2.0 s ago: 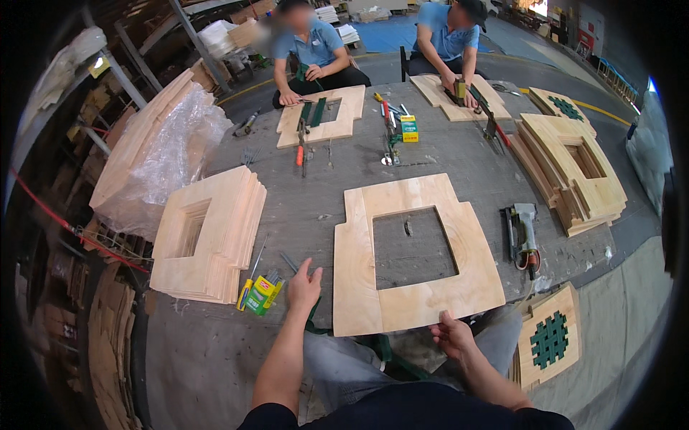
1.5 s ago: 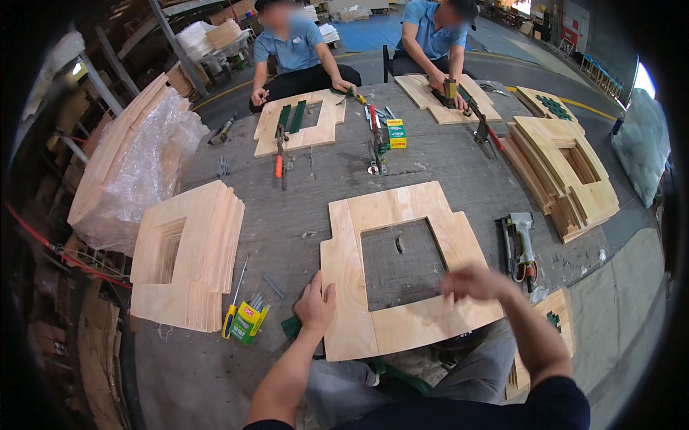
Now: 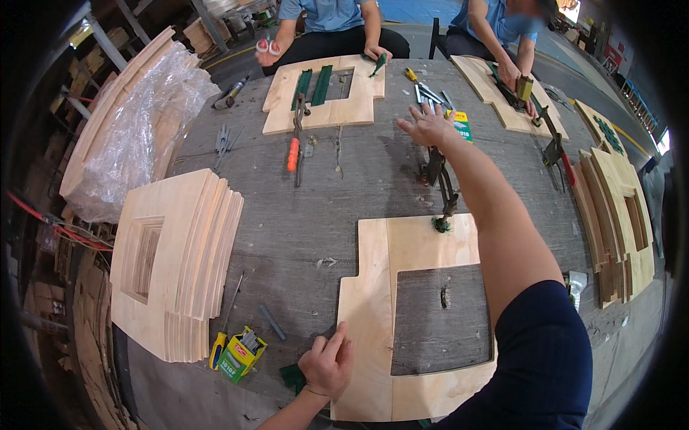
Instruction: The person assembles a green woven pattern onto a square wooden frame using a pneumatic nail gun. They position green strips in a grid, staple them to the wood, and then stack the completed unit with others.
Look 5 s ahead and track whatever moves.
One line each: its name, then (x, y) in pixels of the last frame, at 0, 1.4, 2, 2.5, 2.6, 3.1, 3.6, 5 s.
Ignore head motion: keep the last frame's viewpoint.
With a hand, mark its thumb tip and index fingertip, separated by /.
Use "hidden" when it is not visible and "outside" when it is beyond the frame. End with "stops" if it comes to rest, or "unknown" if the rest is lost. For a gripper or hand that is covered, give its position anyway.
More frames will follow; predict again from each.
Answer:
square plywood frame: (431, 393) (433, 381) (451, 394) stops
long green webbing strap: (292, 377) (292, 377) outside (414, 429) (412, 429) outside outside outside
left hand: (349, 345)/(342, 325) (344, 374)/(326, 354) outside outside/(369, 422) (378, 429)/(364, 396) (420, 427)/(424, 401) outside/(410, 406) (418, 422)/(417, 419)
right hand: (396, 116)/(409, 101) (493, 363)/(506, 348) outside/(424, 420) outside outside outside (441, 420)/(434, 414) (433, 423)/(439, 421)

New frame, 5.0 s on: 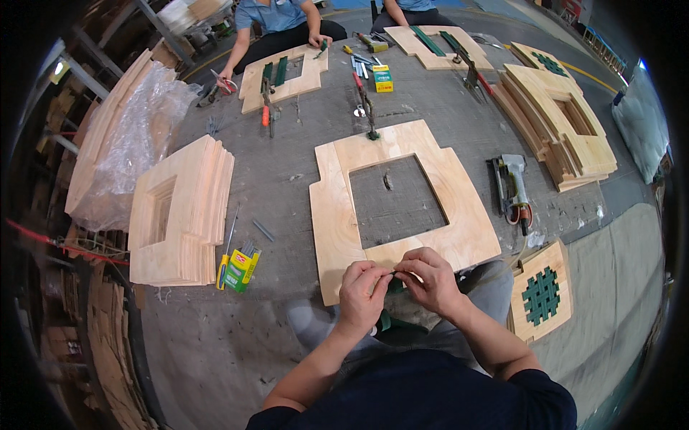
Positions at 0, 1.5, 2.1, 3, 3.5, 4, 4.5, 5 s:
long green webbing strap: (393, 286) (386, 234) (385, 234) (380, 232) (381, 233) (382, 233) (387, 231) (388, 232)
pneumatic staple gun: (511, 186) (511, 186) (511, 186) (511, 186) (514, 186) (525, 171) (404, 160) (380, 164)
left hand: (387, 276)/(384, 271) (376, 191)/(363, 171) (373, 186)/(363, 165) (368, 184)/(358, 164) (370, 185)/(360, 163) (369, 184)/(359, 163) (373, 182)/(363, 161) (374, 182)/(365, 161)
right hand: (401, 275)/(402, 267) (364, 163)/(369, 161) (364, 162)/(369, 160) (450, 145)/(449, 149) (511, 187)/(518, 191) (523, 170)/(531, 161) (393, 151)/(398, 155) (364, 152)/(371, 156)

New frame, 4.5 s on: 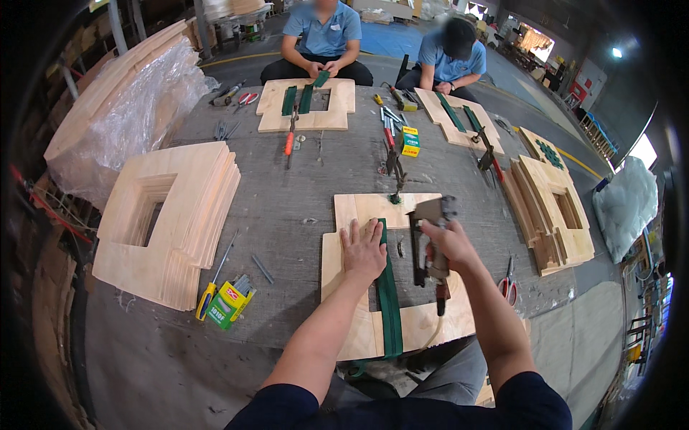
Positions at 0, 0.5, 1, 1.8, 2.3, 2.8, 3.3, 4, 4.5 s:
long green webbing strap: (389, 295) (389, 296) (390, 301) (391, 301) (391, 300) (390, 301) (379, 285) (381, 286) (380, 295)
pneumatic staple gun: (433, 236) (397, 231) (395, 233) (394, 234) (387, 233) (396, 234) (418, 239) (466, 257) (472, 265)
left hand: (384, 244)/(378, 221) (385, 245)/(380, 222) (382, 247)/(379, 222) (379, 257)/(378, 238) (377, 255)/(377, 246) (376, 255)/(377, 243) (361, 252)/(361, 242) (386, 353)/(385, 357) (393, 367)/(388, 377)
right hand: (423, 224)/(424, 228) (387, 215)/(391, 220) (386, 219)/(390, 223) (381, 222)/(386, 223) (375, 222)/(380, 223) (382, 223)/(387, 224) (412, 223)/(414, 228) (466, 260)/(472, 259) (427, 324)/(421, 324)

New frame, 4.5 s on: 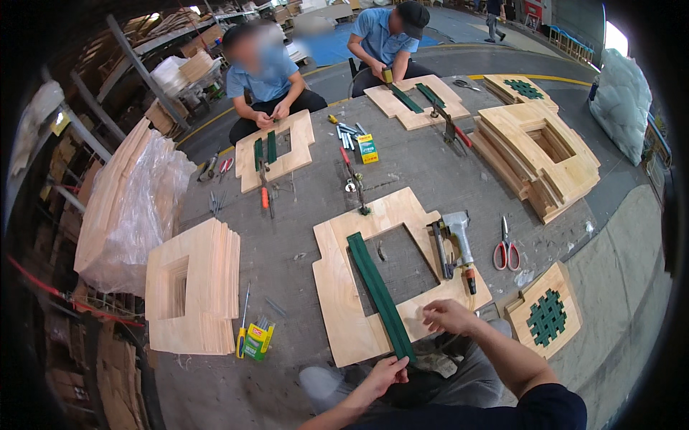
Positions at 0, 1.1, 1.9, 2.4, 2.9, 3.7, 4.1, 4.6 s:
long green webbing strap: (379, 296) (373, 288) (376, 296) (375, 299) (376, 300) (373, 279) (375, 288) (368, 293)
left hand: (408, 357)/(407, 367) (384, 346)/(396, 319) (385, 343)/(401, 326) (382, 342)/(398, 327) (385, 341)/(400, 326) (388, 354)/(402, 337) (393, 356)/(393, 354) (396, 348)/(394, 344)
right hand: (424, 311)/(424, 312) (389, 341)/(385, 350) (400, 362)/(397, 369) (397, 367)/(396, 376) (399, 367)/(396, 376) (396, 353)/(399, 355) (392, 348)/(391, 345) (387, 351)/(385, 342)

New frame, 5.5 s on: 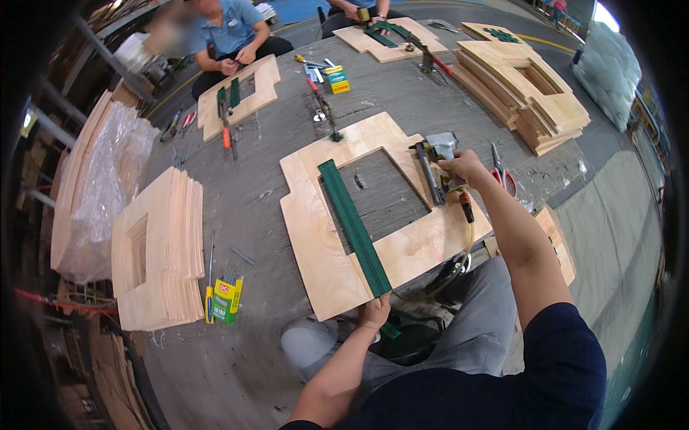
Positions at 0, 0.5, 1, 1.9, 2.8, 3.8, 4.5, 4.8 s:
long green webbing strap: (354, 228) (359, 227) (364, 223) (366, 222) (356, 243) (359, 231) (357, 226) (353, 226)
pneumatic staple gun: (441, 164) (467, 198) (398, 277) (377, 290) (421, 284) (375, 281) (360, 289) (423, 261)
left hand: (389, 286)/(378, 278) (394, 285)/(384, 273) (399, 283)/(390, 269) (396, 288)/(389, 274) (363, 265)/(363, 270) (354, 216)/(366, 221) (355, 215)/(366, 221) (361, 236)/(360, 245)
right hand: (438, 165)/(444, 165) (450, 185)/(455, 184) (385, 269)/(390, 267) (372, 279)/(378, 279) (405, 267)/(409, 263) (376, 269)/(381, 268) (370, 273)/(377, 269) (433, 219)/(433, 228)

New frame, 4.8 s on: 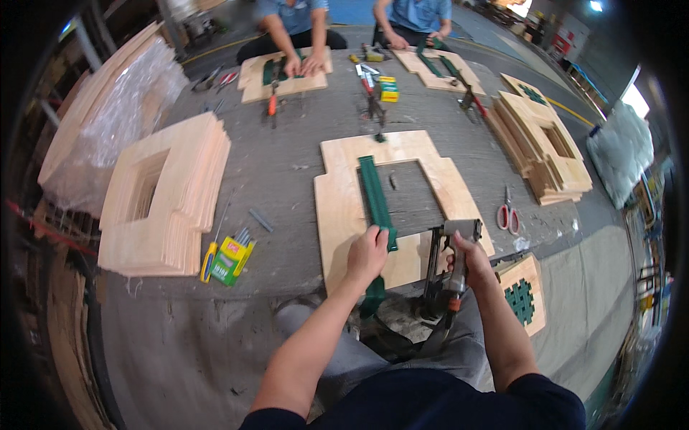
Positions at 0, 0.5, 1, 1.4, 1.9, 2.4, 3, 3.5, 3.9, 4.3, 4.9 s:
long green webbing strap: (381, 219) (379, 224) (377, 224) (377, 233) (377, 231) (371, 274) (401, 307) (384, 305) (351, 303) (349, 294) (390, 231)
pneumatic staple gun: (451, 258) (477, 205) (481, 210) (481, 210) (481, 210) (481, 210) (481, 210) (483, 206) (505, 198) (515, 207) (515, 207)
red-handled scissors: (507, 212) (507, 212) (503, 209) (503, 222) (423, 250) (413, 249) (524, 214) (526, 220) stops
left hand: (387, 230)/(381, 239) (389, 259)/(380, 261) (381, 243)/(374, 251) (366, 216)/(370, 223) (369, 218)/(371, 225) (374, 227)/(378, 237) (396, 292)/(400, 282) (386, 297)/(386, 293) (339, 285)/(348, 296) (332, 280)/(343, 292) (374, 118)/(369, 128)
right hand: (454, 231)/(450, 239) (461, 193)/(470, 209) (499, 217)/(507, 206) (494, 229)/(490, 208) (420, 268)/(420, 243) (408, 260)/(405, 243) (512, 211)/(518, 208) (467, 210)/(476, 207) (494, 204)/(501, 196) (447, 254)/(450, 242) (400, 332)/(392, 328)

